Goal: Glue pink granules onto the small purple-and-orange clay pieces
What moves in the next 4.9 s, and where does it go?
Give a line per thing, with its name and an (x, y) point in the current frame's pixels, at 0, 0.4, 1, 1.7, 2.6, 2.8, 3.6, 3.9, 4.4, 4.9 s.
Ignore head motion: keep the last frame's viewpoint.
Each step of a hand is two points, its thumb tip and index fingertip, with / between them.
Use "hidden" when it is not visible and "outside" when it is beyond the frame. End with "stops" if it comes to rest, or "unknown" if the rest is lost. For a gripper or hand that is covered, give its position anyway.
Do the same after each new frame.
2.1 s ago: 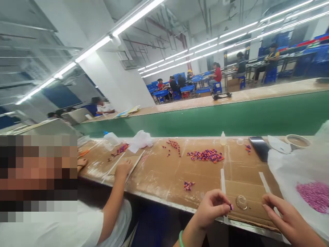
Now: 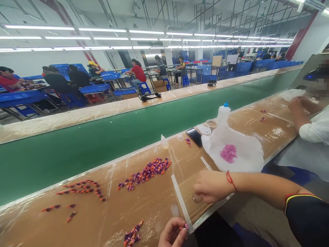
purple-and-orange clay piece: hidden (188, 225) (192, 221) (194, 212) (205, 205) stops
right hand: (201, 199)/(203, 195) (200, 196)/(203, 196) (201, 191)/(206, 191) (195, 194)/(203, 197) (204, 202)/(210, 208) (205, 203)/(208, 209) unknown

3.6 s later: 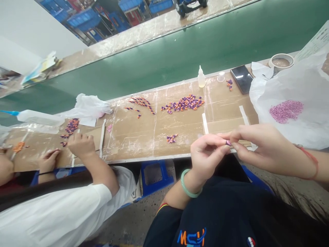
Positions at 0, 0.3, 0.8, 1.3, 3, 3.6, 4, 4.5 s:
purple-and-orange clay piece: (228, 143) (228, 143) (228, 144) (228, 144) (182, 138) stops
purple-and-orange clay piece: hidden hidden hidden hidden hidden (213, 134) (261, 137) (264, 136)
pink granule: hidden hidden hidden hidden hidden (302, 110) (285, 129) (267, 134)
left hand: (230, 147)/(226, 147) (230, 148)/(228, 147) (232, 148)/(229, 147) (233, 149)/(230, 147) (175, 111)/(173, 113) (214, 132)/(208, 133) (265, 136)/(258, 138) (267, 137)/(264, 139)

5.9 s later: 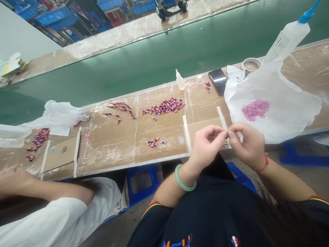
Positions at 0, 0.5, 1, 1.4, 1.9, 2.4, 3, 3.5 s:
purple-and-orange clay piece: (227, 133) (223, 138) (201, 137) (183, 140) (187, 141) (198, 147) stops
pink granule: (228, 132) (225, 136) hidden hidden hidden (199, 146) (200, 146) (199, 143)
left hand: (229, 133)/(227, 137) (225, 137)/(221, 141) (200, 134)/(199, 136) (183, 141)/(182, 141) (188, 143)/(187, 143) (198, 151)/(197, 149) (199, 152)/(198, 149) (199, 149)/(198, 147)
right hand: (230, 132)/(230, 138) (227, 134)/(226, 139) (213, 135)/(216, 139) (201, 135)/(207, 136) (200, 135)/(205, 138) (202, 145)/(209, 150) (204, 146)/(205, 153) (202, 144)/(204, 151)

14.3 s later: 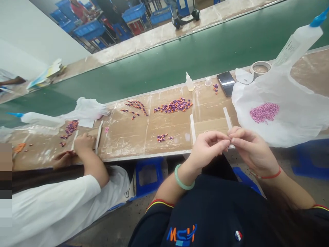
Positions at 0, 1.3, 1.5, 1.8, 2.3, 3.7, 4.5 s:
purple-and-orange clay piece: (229, 141) (219, 145) (202, 144) (188, 146) (190, 145) (198, 142) (199, 143)
pink granule: (231, 140) (222, 144) hidden hidden hidden (199, 142) (200, 142)
left hand: (233, 142)/(229, 145) (219, 144)/(217, 147) (203, 141)/(201, 141) (191, 148)/(190, 146) (193, 146)/(191, 145) (199, 145)/(198, 143) (200, 144)/(198, 144)
right hand: (231, 139)/(233, 144) (225, 144)/(226, 150) (222, 140)/(224, 146) (211, 134)/(216, 137) (205, 135)/(212, 136) (201, 142)/(205, 148) (201, 143)/(202, 151)

